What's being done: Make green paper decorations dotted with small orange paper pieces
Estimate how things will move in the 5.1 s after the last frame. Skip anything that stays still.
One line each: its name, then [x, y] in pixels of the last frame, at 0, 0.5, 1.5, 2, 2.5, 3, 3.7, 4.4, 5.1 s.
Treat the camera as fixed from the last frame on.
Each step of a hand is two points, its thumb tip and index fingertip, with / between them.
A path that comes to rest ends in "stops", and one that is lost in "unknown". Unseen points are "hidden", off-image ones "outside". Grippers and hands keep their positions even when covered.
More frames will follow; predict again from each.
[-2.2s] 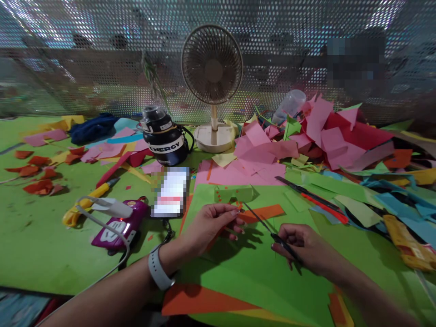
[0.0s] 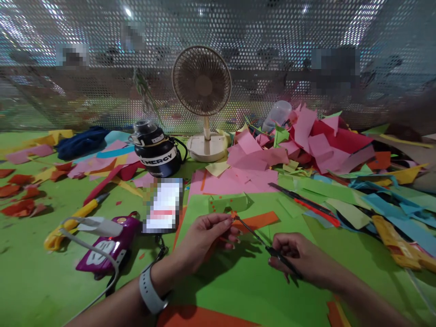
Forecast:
black-handled scissors: [268, 249] [268, 250] [282, 220] [296, 200] [292, 201] stops
small orange paper scrap: [234, 216] [237, 222] [244, 234] [241, 236] [248, 242] [295, 179] hidden hidden hidden
folded green paper with orange dots: [228, 203] [228, 203] [228, 203] [228, 203] [228, 203] [228, 203] [233, 191] [238, 229] [234, 238]
yellow hot glue gun: [396, 244] [396, 244] [396, 244] [396, 244] [396, 244] [396, 244] [396, 244] [396, 244] [388, 240]
left hand: [234, 221]/[235, 221] [237, 224]/[237, 224] [243, 240]/[246, 237] [250, 249]/[248, 232] [258, 261]/[255, 253] [233, 225]/[233, 211] [207, 195]/[206, 191] [216, 212]/[228, 207] [237, 246]/[235, 226]
right hand: [264, 269]/[278, 262] [262, 271]/[277, 262] [280, 234]/[284, 239] [298, 206]/[307, 216] [254, 243]/[266, 241] [289, 181]/[289, 186] [255, 192]/[251, 193] [264, 237]/[263, 237] [420, 254]/[393, 228]

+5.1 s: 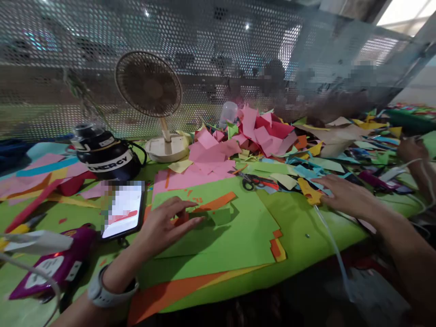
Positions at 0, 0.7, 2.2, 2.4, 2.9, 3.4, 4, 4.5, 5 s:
folded green paper with orange dots: [198, 214] [202, 218] [191, 205] [191, 207] [170, 190] stops
yellow hot glue gun: [310, 193] [325, 171] [230, 190] [235, 181] [239, 198] [234, 201] stops
left hand: [199, 218]/[198, 206] [200, 215]/[192, 222] [218, 216]/[218, 226] [218, 217]/[216, 228] [200, 201]/[200, 206] stops
right hand: [319, 192]/[307, 182] [309, 182]/[319, 177] [220, 207]/[221, 191] [224, 196]/[224, 185] [229, 210]/[228, 210] [219, 214]/[230, 212] [217, 213]/[225, 211] stops

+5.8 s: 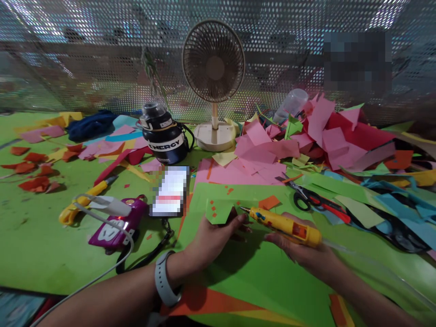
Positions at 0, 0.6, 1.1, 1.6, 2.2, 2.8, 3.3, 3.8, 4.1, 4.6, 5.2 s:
folded green paper with orange dots: [228, 210] [227, 212] [227, 216] [224, 203] [240, 224] [240, 225] [241, 227] [255, 255] [257, 262] [248, 242] [246, 241]
yellow hot glue gun: [285, 226] [285, 226] [285, 228] [312, 228] [389, 235] [398, 240] [404, 242] [410, 247] stops
left hand: [248, 216]/[242, 218] [249, 217]/[244, 219] [244, 221]/[243, 217] [245, 214]/[238, 213] [260, 239]/[253, 239] [259, 238]/[252, 241] [261, 241]/[253, 245] [270, 281]/[265, 279] [272, 292]/[273, 278] [267, 261]/[262, 271] [266, 260]/[261, 271]
right hand: [265, 237]/[277, 237] [265, 236]/[279, 238] [266, 236]/[283, 240] [307, 234]/[306, 223] [399, 248]/[388, 234] [415, 257]/[400, 238] [404, 231]/[389, 222] [312, 204]/[301, 203] [272, 210]/[260, 204] [240, 205]/[237, 188] [230, 203]/[229, 189]

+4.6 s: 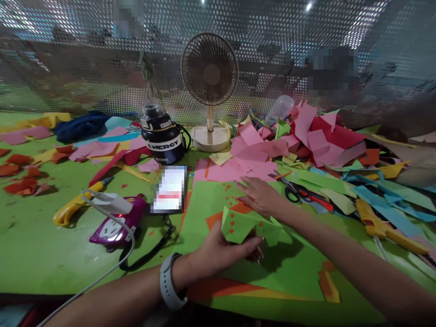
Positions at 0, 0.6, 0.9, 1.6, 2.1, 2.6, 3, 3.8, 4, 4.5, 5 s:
folded green paper with orange dots: [248, 228] [246, 227] [245, 222] [230, 200] [227, 198] [227, 198] [227, 198] [228, 200] [230, 199] [232, 196] [230, 199]
left hand: [265, 241]/[261, 252] [264, 240]/[260, 252] [265, 235]/[258, 246] [245, 207]/[245, 215] [244, 207]/[245, 214] [245, 207]/[246, 215] [244, 207]/[246, 217] [247, 208]/[245, 208] [249, 208]/[245, 217] [246, 209]/[246, 213] [244, 207]/[245, 205]
right hand: [238, 200]/[234, 184] [229, 197]/[226, 185] [244, 182]/[235, 177] [259, 196]/[244, 189] [247, 216]/[239, 195] [245, 222]/[239, 196] [245, 222]/[239, 196] [243, 225]/[237, 197] [255, 204]/[246, 185] stops

